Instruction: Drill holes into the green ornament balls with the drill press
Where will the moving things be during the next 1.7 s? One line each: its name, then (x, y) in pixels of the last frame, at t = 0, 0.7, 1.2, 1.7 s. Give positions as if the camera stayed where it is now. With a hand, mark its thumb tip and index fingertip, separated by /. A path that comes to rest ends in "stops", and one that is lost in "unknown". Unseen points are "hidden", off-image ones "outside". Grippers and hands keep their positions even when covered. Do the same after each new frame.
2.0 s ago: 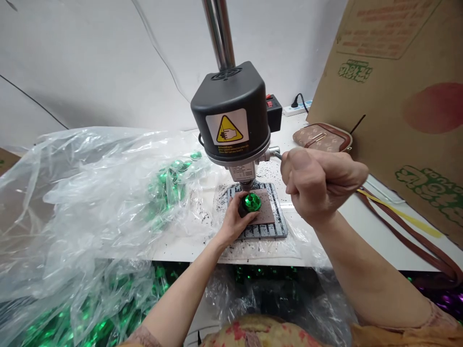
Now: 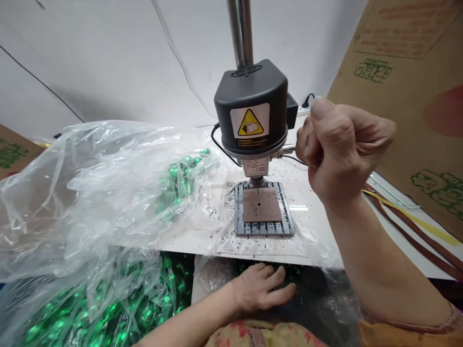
right hand: (310, 105)/(312, 158) (311, 111)/(309, 164) (313, 114)/(312, 167) (314, 116)/(311, 166)

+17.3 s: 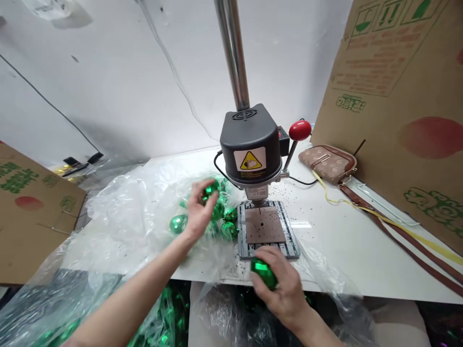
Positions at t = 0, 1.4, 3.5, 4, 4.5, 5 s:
drill press lever with red knob: (296, 141) (296, 141) hidden (291, 148) (288, 176) (290, 182)
green ornament ball: (209, 192) (211, 225) (261, 218) stops
green ornament ball: (264, 273) (223, 245) stops
left hand: (214, 188)/(211, 178) (214, 233)/(219, 221) (266, 228)/(257, 210) stops
right hand: (245, 270)/(245, 255) (230, 268)/(225, 258) unknown

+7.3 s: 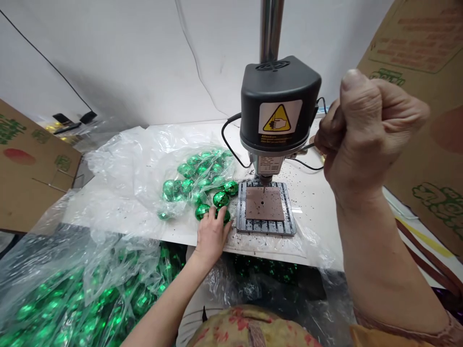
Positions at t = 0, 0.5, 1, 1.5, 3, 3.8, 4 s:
drill press lever with red knob: (314, 145) (317, 143) (322, 140) (322, 140) (312, 159) (318, 145) (318, 145)
green ornament ball: (222, 216) (240, 205) (258, 194) (262, 196) (265, 197) (284, 281) hidden
left hand: (230, 218)/(229, 208) (240, 205)/(237, 195) (263, 200)/(254, 184) (267, 203)/(260, 188) (270, 205)/(262, 189) (282, 294)/(294, 287) (276, 284)/(287, 277)
right hand: (346, 76)/(335, 130) (349, 70)/(338, 130) (352, 65)/(344, 131) (349, 63)/(339, 130) (316, 170)/(339, 199) (344, 94)/(344, 148) (348, 92)/(343, 147)

